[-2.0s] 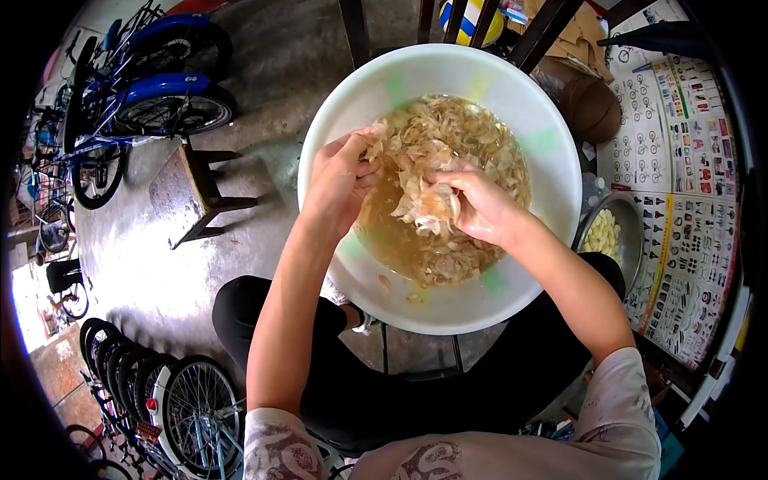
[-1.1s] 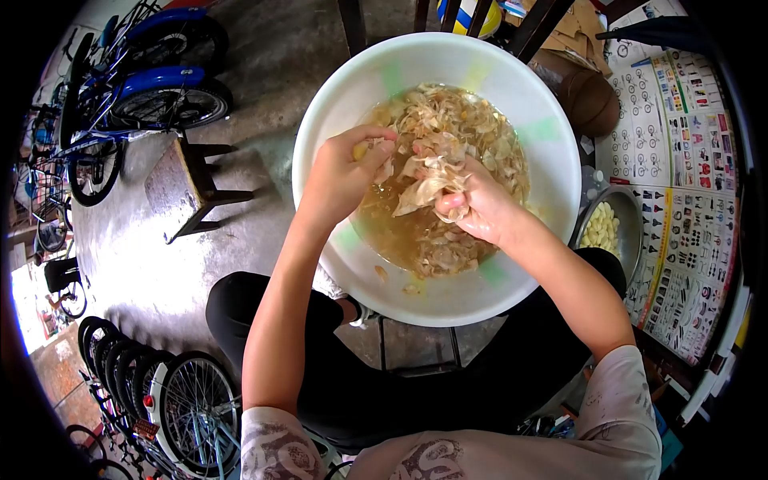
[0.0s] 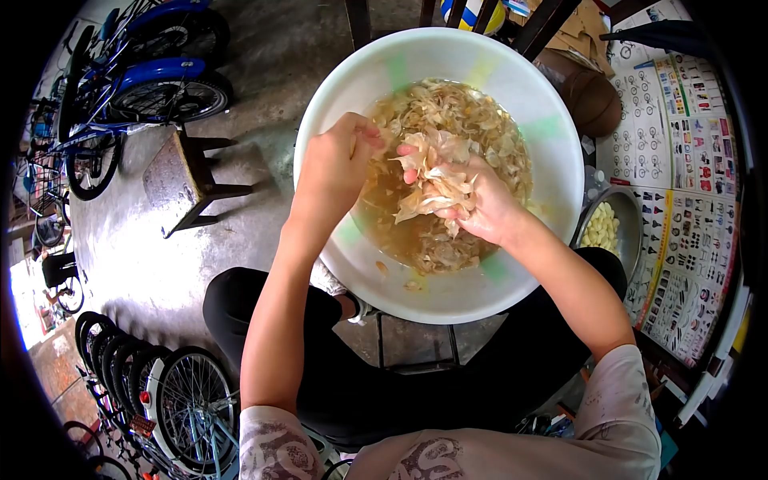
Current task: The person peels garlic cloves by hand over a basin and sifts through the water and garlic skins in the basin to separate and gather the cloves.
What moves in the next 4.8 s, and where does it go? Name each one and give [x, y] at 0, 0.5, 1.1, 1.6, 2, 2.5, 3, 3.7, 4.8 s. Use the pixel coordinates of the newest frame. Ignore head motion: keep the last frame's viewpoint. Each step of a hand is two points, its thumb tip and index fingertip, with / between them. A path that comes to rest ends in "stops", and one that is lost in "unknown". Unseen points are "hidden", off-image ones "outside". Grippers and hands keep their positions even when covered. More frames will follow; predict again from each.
clump of wet garlic skins: [437, 178] [440, 178] [447, 169] [446, 165] [435, 150] [452, 146] [451, 143] hidden hidden
handful of garlic cloves: hidden hidden [381, 157] [357, 145] [353, 154] [380, 169] [369, 170] [333, 151] [347, 140]
left hand: [366, 136]/[369, 134] [368, 130]/[378, 120] [414, 155]/[411, 154] [387, 137]/[391, 135] [387, 145]/[390, 144] [415, 165]/[401, 171] [401, 167]/[385, 183] [365, 142]/[377, 128] [377, 137]/[387, 118]
right hand: [434, 154]/[405, 148] [434, 147]/[427, 142] [440, 149]/[434, 141] [450, 135]/[436, 128] [428, 171]/[420, 132] [427, 159]/[427, 146] [437, 152]/[431, 139] [424, 131]/[413, 109] [417, 137]/[403, 98]

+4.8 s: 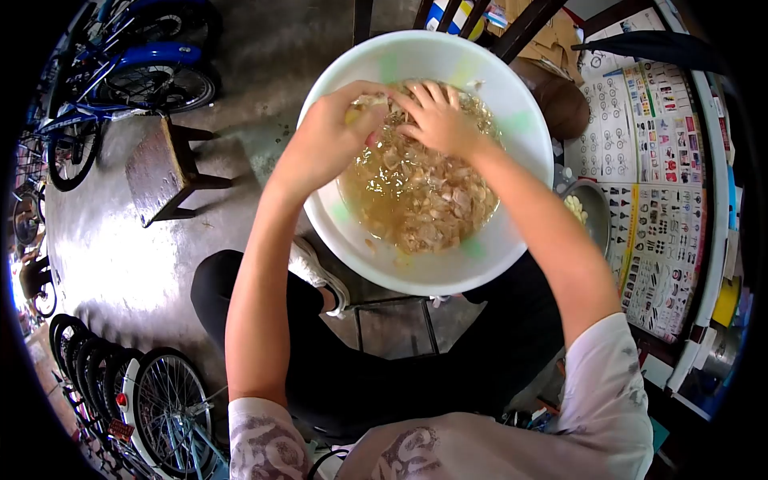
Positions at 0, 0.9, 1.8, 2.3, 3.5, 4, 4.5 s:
handful of garlic cloves: [353, 116] [362, 116] [364, 121] hidden [361, 144] [356, 142] hidden
left hand: [382, 113]/[389, 100] [391, 109]/[378, 109] [388, 119]/[381, 120] [388, 193]/[385, 196] [384, 129]/[382, 147] [380, 126]/[379, 143] [390, 127]/[380, 146]
right hand: [402, 128]/[392, 92] [402, 230]/[387, 203] [392, 210]/[395, 217] [412, 181]/[408, 181] [397, 195]/[383, 194] [389, 212]/[388, 201] [384, 207]/[379, 193]

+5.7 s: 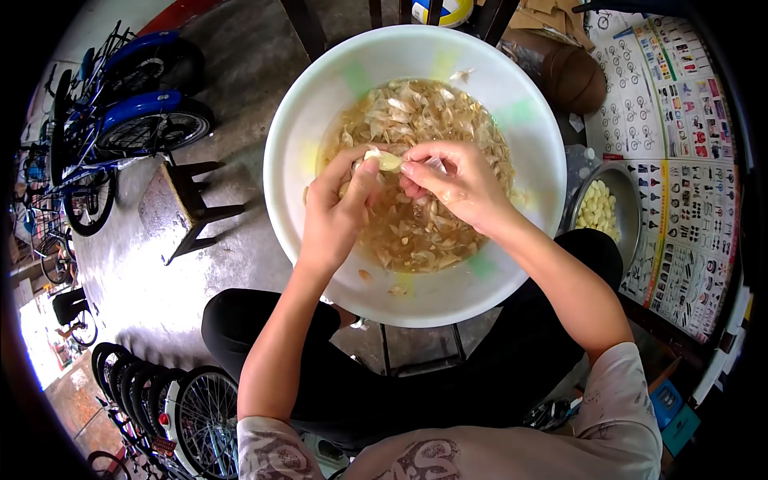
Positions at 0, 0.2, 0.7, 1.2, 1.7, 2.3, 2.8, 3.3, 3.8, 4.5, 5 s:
handful of garlic cloves: [348, 192] [356, 209] [355, 213] [359, 213] [363, 212] [353, 213] [341, 214] [337, 198] [335, 197] [341, 189] [343, 181]
pale garlic clove: [385, 161] [382, 160] [380, 165] [381, 167] [382, 169] [367, 168] [348, 175] [348, 159] [339, 157] [332, 157] [327, 157]
pale garlic clove: hidden hidden hidden hidden hidden hidden hidden hidden [337, 213] [342, 208] [354, 202]
left hand: [371, 162]/[381, 153] [366, 157]/[381, 158] [363, 161]/[379, 170] [385, 184]/[380, 167] [367, 161]/[380, 167] [354, 165]/[376, 163] [349, 172]/[353, 175] [336, 155]/[354, 156] [332, 158]/[342, 159] [323, 159]/[346, 162] [315, 160]/[340, 160]
right hand: [406, 167]/[400, 172] [403, 171]/[398, 173] [422, 178]/[418, 166] [427, 225]/[404, 183] [418, 164]/[412, 160] [409, 206]/[412, 204] [401, 210]/[396, 190] [401, 166]/[404, 170] [401, 174]/[393, 168] [358, 226]/[366, 205] [364, 215]/[355, 208]

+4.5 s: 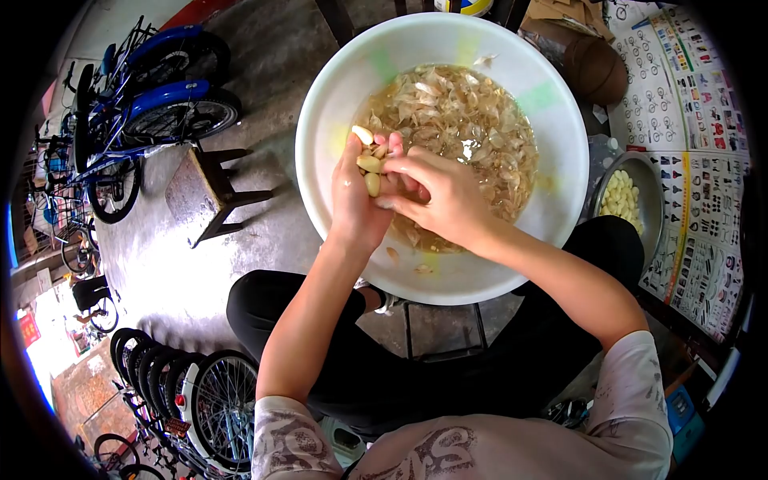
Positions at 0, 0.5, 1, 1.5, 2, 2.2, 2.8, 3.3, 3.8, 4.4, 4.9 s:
handful of garlic cloves: [371, 166] [373, 157] [364, 163] [403, 151] [381, 156] [379, 161] [379, 170] [371, 147] [366, 145] [352, 144] [310, 137]
pale garlic clove: [362, 134] [357, 134] [362, 131] [422, 148] [441, 147] [440, 150] [451, 163] hidden hidden hidden hidden
pale garlic clove: [372, 184] [384, 177] [436, 193] [462, 167] [450, 160] [448, 161] [458, 175] hidden hidden hidden hidden
left hand: [353, 136]/[376, 139] [345, 137]/[370, 137] [350, 128]/[370, 134] [419, 147]/[422, 130] [357, 124]/[395, 115] [358, 127]/[393, 120] [361, 134]/[384, 139] [358, 127]/[374, 135] [356, 121]/[370, 126] [341, 119]/[354, 124] [300, 114]/[309, 120]
right hand: [387, 200]/[395, 179] [394, 188]/[385, 183] [417, 172]/[399, 177] [438, 130]/[422, 147] [454, 118]/[434, 137] [462, 118]/[433, 133] [475, 122]/[433, 154] [546, 117]/[540, 176] [648, 202]/[639, 221] [479, 193]/[474, 190] [390, 164]/[368, 126]

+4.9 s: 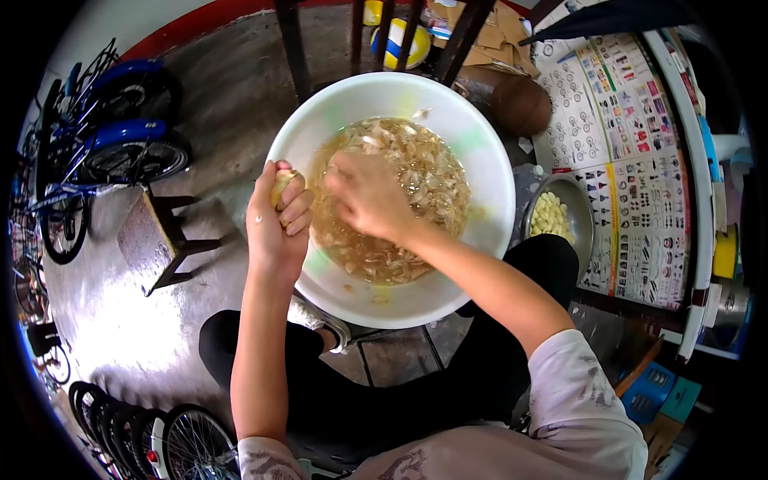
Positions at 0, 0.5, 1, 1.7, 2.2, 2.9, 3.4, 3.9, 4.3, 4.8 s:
handful of garlic cloves: [283, 185] [278, 187] [267, 189] [269, 188] [271, 187] [272, 184] [274, 181] [279, 184] [286, 188] [289, 191]
clump of wet garlic skins: hidden hidden hidden [365, 151] [357, 150] [366, 157] [344, 146] hidden hidden hidden
left hand: [274, 164]/[283, 170] [267, 163]/[279, 167] [256, 166]/[267, 169] unknown
right hand: [342, 209]/[324, 175] [355, 162]/[334, 152] [353, 159]/[337, 144] [360, 134]/[353, 132] [367, 119]/[343, 126] [350, 158]/[351, 155] [343, 170]/[350, 143] [333, 220]/[305, 170] [339, 156]/[323, 147] [373, 176]/[337, 156]

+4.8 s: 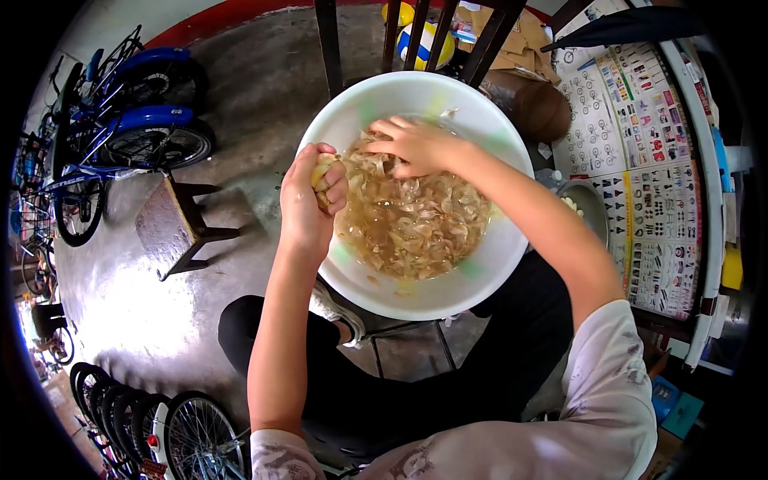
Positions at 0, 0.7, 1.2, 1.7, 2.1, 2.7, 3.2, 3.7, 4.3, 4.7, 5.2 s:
handful of garlic cloves: [323, 178] [323, 177] [326, 169] [324, 165] [336, 170] hidden hidden [333, 177] [360, 183] [378, 186] hidden
small garlic clove with loose skin: hidden hidden hidden hidden [391, 204] [407, 175] hidden hidden hidden hidden hidden
small garlic clove with loose skin: hidden hidden hidden hidden hidden hidden hidden hidden [392, 177] [393, 184] [373, 162]
left hand: [314, 146]/[329, 153] [316, 148]/[332, 154] [316, 145]/[334, 155] [314, 139]/[332, 151] [322, 140]/[336, 149] [409, 183]/[400, 173] [364, 166]/[364, 175] [347, 170]/[341, 180] [380, 185]/[380, 174] [388, 190]/[382, 178] [377, 171]/[370, 168]
right hand: [400, 171]/[366, 150] [414, 155]/[385, 144] [415, 150]/[393, 136] [398, 236]/[394, 226] [398, 207]/[397, 200] [423, 180]/[412, 176] [436, 203]/[415, 187] [386, 199]/[383, 194] [401, 184]/[396, 174] [400, 181]/[395, 171] [411, 173]/[407, 173]

